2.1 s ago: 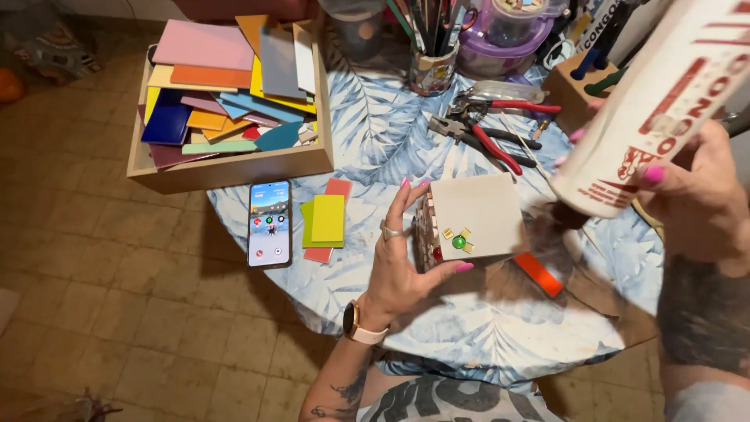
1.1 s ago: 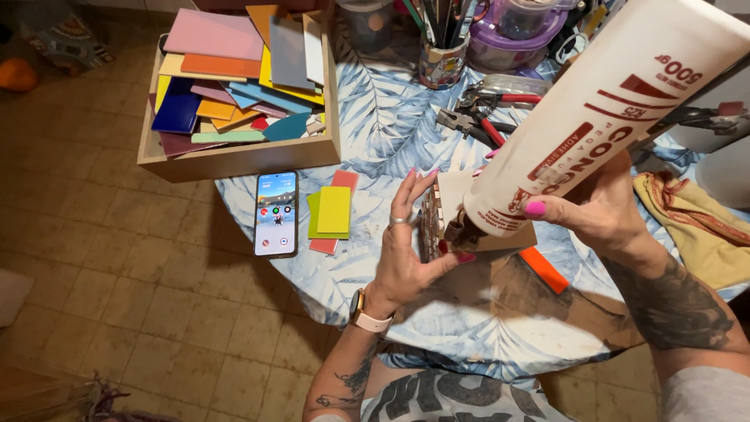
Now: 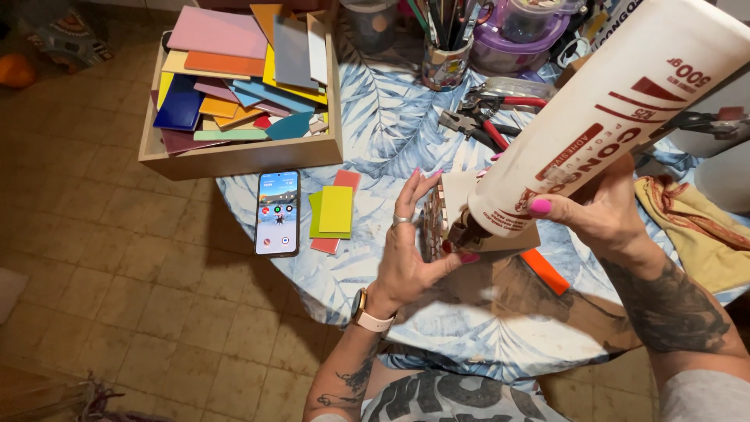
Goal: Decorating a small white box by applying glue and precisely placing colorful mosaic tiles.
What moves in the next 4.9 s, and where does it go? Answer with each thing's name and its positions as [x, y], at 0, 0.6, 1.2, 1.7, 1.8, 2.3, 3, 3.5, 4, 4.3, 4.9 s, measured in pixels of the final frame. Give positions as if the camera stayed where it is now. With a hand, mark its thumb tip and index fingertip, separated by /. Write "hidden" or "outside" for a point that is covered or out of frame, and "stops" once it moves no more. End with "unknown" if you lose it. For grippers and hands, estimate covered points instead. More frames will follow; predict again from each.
white glue bottle: [595, 120] [600, 123] [602, 122] [604, 101] [598, 106] [556, 203] [562, 190] stops
round green glass gem: [469, 233] [469, 233] [469, 233] [469, 233] [469, 233] [469, 233] [467, 235] [467, 236] [471, 248] [463, 251] [456, 248]
right hand: [533, 198]/[549, 128] [536, 202]/[564, 126] [534, 203]/[555, 131] [577, 138]/[559, 118] [598, 117]/[575, 95] [549, 234]/[570, 194] [477, 246]/[477, 223] [476, 249]/[470, 229] [480, 261]/[473, 238] [468, 266]/[466, 245] [457, 257]/[456, 228]

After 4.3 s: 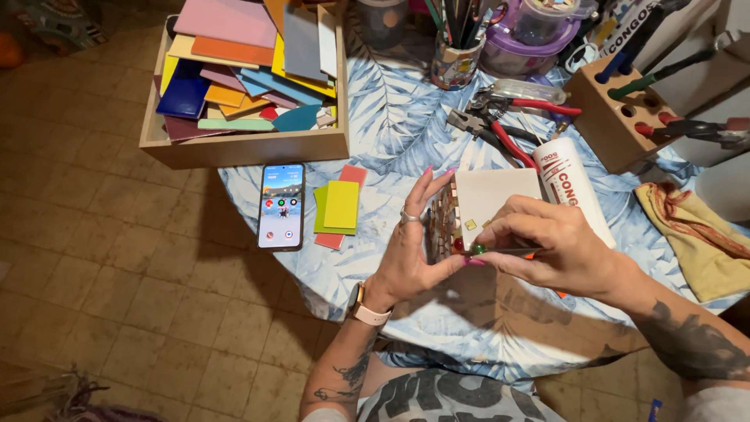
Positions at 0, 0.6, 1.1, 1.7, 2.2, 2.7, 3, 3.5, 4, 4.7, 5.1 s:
right hand: [482, 265]/[481, 243] [471, 255]/[472, 226] [521, 274]/[478, 239] [519, 272]/[476, 239] [514, 269]/[475, 239] [505, 270]/[473, 241] [504, 268]/[475, 239] [586, 225]/[545, 197] [534, 259]/[494, 230] [511, 270]/[475, 239] [494, 271]/[473, 237]

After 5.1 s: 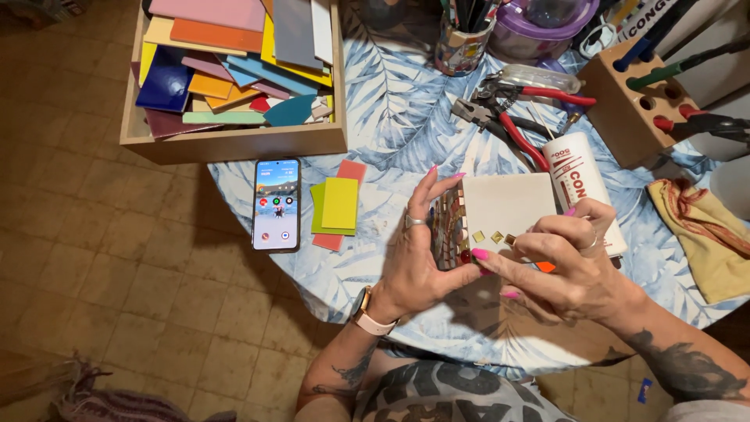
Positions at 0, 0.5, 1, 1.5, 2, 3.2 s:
left hand: [488, 265]/[433, 170] [485, 266]/[431, 170] [492, 278]/[430, 169] [467, 298]/[422, 209] [448, 292]/[411, 214] [424, 277]/[399, 215]
right hand: [506, 291]/[484, 253] [500, 299]/[486, 259] [532, 287]/[520, 252] [612, 259]/[598, 227] [480, 317]/[477, 283] [484, 305]/[478, 270]

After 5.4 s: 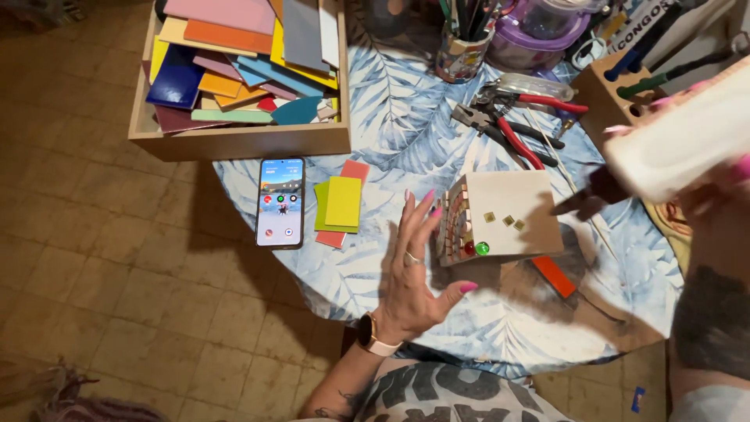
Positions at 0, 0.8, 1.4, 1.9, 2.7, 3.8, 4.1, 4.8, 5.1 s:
white glue bottle: [691, 135] [625, 129] [626, 128] [630, 129] [632, 129] [655, 148] [654, 154] [668, 133] [648, 120]
left hand: [472, 287]/[437, 211] [481, 314]/[458, 224] [483, 314]/[460, 226] [483, 315]/[460, 226] stops
right hand: [723, 149]/[670, 121] [569, 199]/[614, 119] [562, 201]/[600, 127] [565, 202]/[618, 121] [565, 202]/[613, 129] [578, 218]/[647, 141] [579, 221]/[648, 150] [614, 195]/[615, 140] [648, 149]/[620, 144]

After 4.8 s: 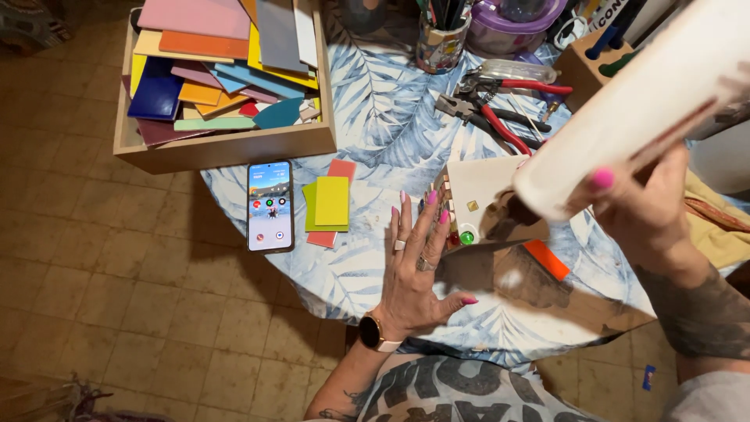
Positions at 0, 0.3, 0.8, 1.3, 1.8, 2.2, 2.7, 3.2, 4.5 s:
white glue bottle: [639, 108] [625, 95] [557, 178] stops
small square gold tile: [472, 205] [472, 205] [472, 205] [472, 205] [468, 210] [463, 217] [460, 225] stops
right hand: [592, 174]/[592, 119] [628, 125]/[602, 122] [570, 177]/[584, 148] [490, 218]/[472, 196] [479, 220]/[474, 204] [475, 227]/[474, 211] [470, 231]/[468, 218] [504, 216]/[489, 209] [494, 227]/[475, 220]

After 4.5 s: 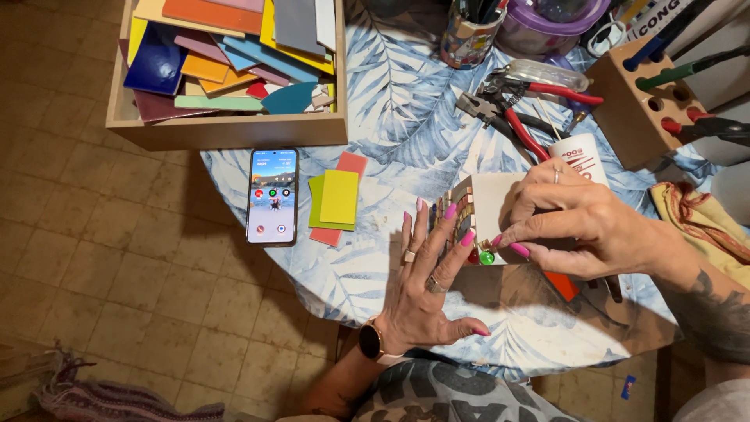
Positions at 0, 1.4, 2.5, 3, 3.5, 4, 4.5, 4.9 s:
small square gold tile: [530, 232] [530, 232] [530, 232] [530, 232] [518, 278] [505, 257] stops
left hand: [487, 335]/[471, 239] [487, 349]/[471, 237] [481, 348]/[463, 237] [479, 355]/[456, 241] [482, 352]/[460, 240] stops
right hand: [522, 251]/[501, 240] [523, 251]/[499, 242] [553, 238]/[542, 214] [534, 246]/[538, 227] [514, 291]/[526, 269] [500, 269]/[519, 246] [504, 272]/[514, 242] [502, 266]/[512, 247]

